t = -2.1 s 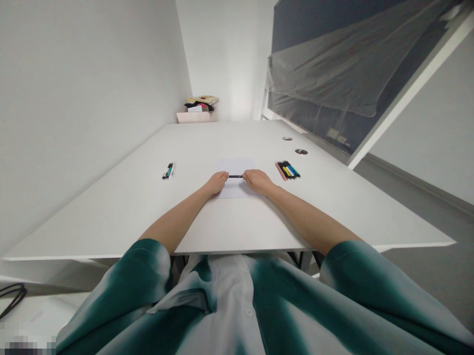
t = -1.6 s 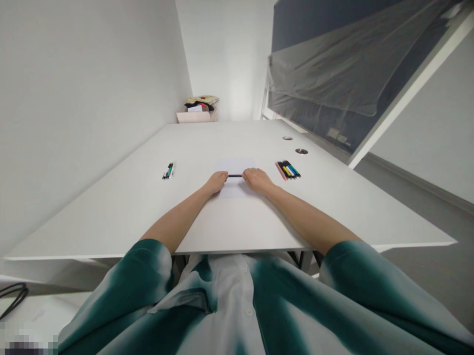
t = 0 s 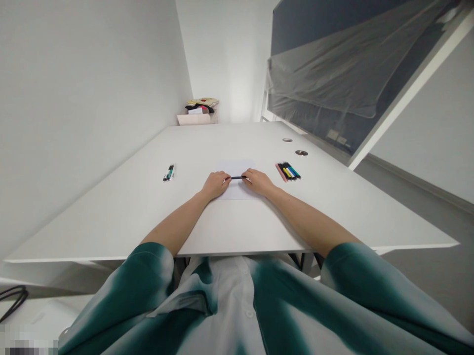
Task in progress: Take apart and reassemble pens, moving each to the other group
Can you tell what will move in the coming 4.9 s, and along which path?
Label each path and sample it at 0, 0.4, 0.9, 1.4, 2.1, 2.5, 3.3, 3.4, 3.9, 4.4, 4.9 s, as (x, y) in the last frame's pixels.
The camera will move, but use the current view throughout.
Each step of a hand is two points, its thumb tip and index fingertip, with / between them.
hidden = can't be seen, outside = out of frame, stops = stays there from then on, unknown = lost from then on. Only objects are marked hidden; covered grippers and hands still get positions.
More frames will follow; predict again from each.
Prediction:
black pen barrel: (241, 177) (241, 178) (241, 176) (241, 176) (241, 177) (242, 177) (249, 174) (251, 173) (251, 174) (245, 176) (244, 177)
left hand: (230, 180)/(231, 180) (228, 180)/(231, 178) (230, 179)/(231, 177) (230, 180)/(231, 179) (230, 179)/(231, 179) (228, 179)/(231, 178) (221, 176)/(224, 176) (218, 174)/(221, 175) (215, 175)/(218, 175) (226, 182)/(228, 183) (227, 182)/(229, 183)

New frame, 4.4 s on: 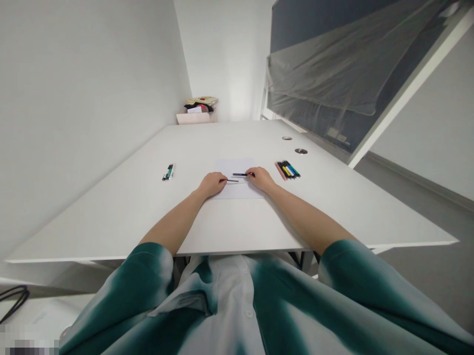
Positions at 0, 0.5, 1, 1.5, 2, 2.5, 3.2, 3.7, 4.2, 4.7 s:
thin black ink refill: (231, 180) (232, 181) (234, 179) (235, 179) (237, 179) (237, 178) (237, 179) (237, 180) (241, 178) (241, 179)
left hand: (226, 181)/(228, 182) (226, 181)/(228, 182) (228, 180)/(230, 181) (229, 182)/(231, 182) (231, 182)/(229, 182) (231, 181)/(232, 179) (235, 181)/(235, 181) (232, 182)/(234, 181) (226, 181)/(227, 180) (227, 182)/(228, 182)
right hand: (249, 175)/(244, 174) (251, 175)/(244, 174) (243, 179)/(240, 177) (242, 182)/(239, 182) (245, 180)/(243, 181) (241, 180)/(239, 179) (236, 182)/(235, 183) (237, 182)/(235, 183) (241, 180)/(240, 183) (241, 182)/(240, 183)

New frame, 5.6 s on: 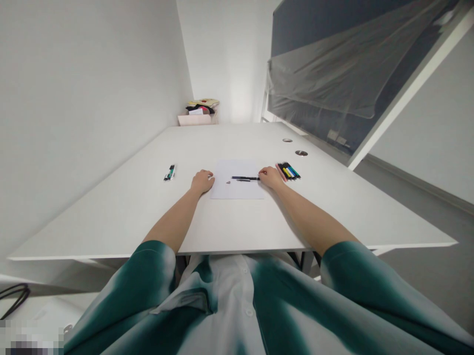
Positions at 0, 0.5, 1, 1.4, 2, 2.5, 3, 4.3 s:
left hand: (213, 178)/(213, 176) (213, 178)/(213, 176) (213, 178)/(213, 177) (213, 177)/(214, 172) (231, 184)/(234, 179) (236, 187)/(238, 187) (233, 182)/(234, 183) (231, 182)/(233, 183)
right hand: (262, 174)/(258, 175) (262, 175)/(258, 175) (262, 175)/(258, 175) (259, 175)/(257, 175) (246, 182)/(244, 181) (246, 182)/(245, 183) (246, 180)/(244, 181) (242, 183)/(241, 183)

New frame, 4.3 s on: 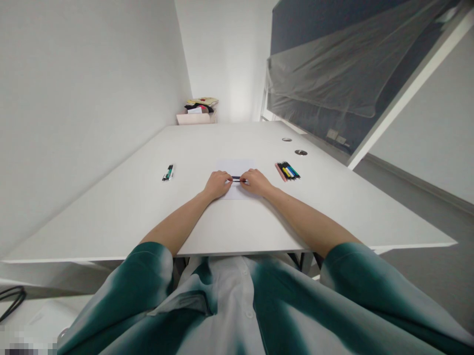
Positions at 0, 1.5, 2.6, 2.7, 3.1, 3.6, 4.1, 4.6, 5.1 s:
black pen barrel: (238, 177) (238, 177) (238, 177) (238, 177) (238, 177) (238, 177) (243, 178) (249, 176) (249, 176)
thin black ink refill: (237, 180) (236, 180) (236, 181) (236, 181) (236, 180) (222, 171) (220, 174) stops
left hand: (230, 182)/(232, 183) (229, 182)/(230, 181) (233, 183)/(236, 182) (233, 183)/(236, 182) (233, 182)/(236, 182) (218, 175)/(220, 174) (216, 176)/(218, 176) stops
right hand: (241, 183)/(240, 183) (242, 182)/(240, 182) (240, 182)/(238, 183) (240, 182)/(238, 184) (238, 182)/(236, 183) (249, 174)/(246, 175) (244, 180)/(241, 178) (250, 176)/(247, 176) (251, 176)/(247, 175)

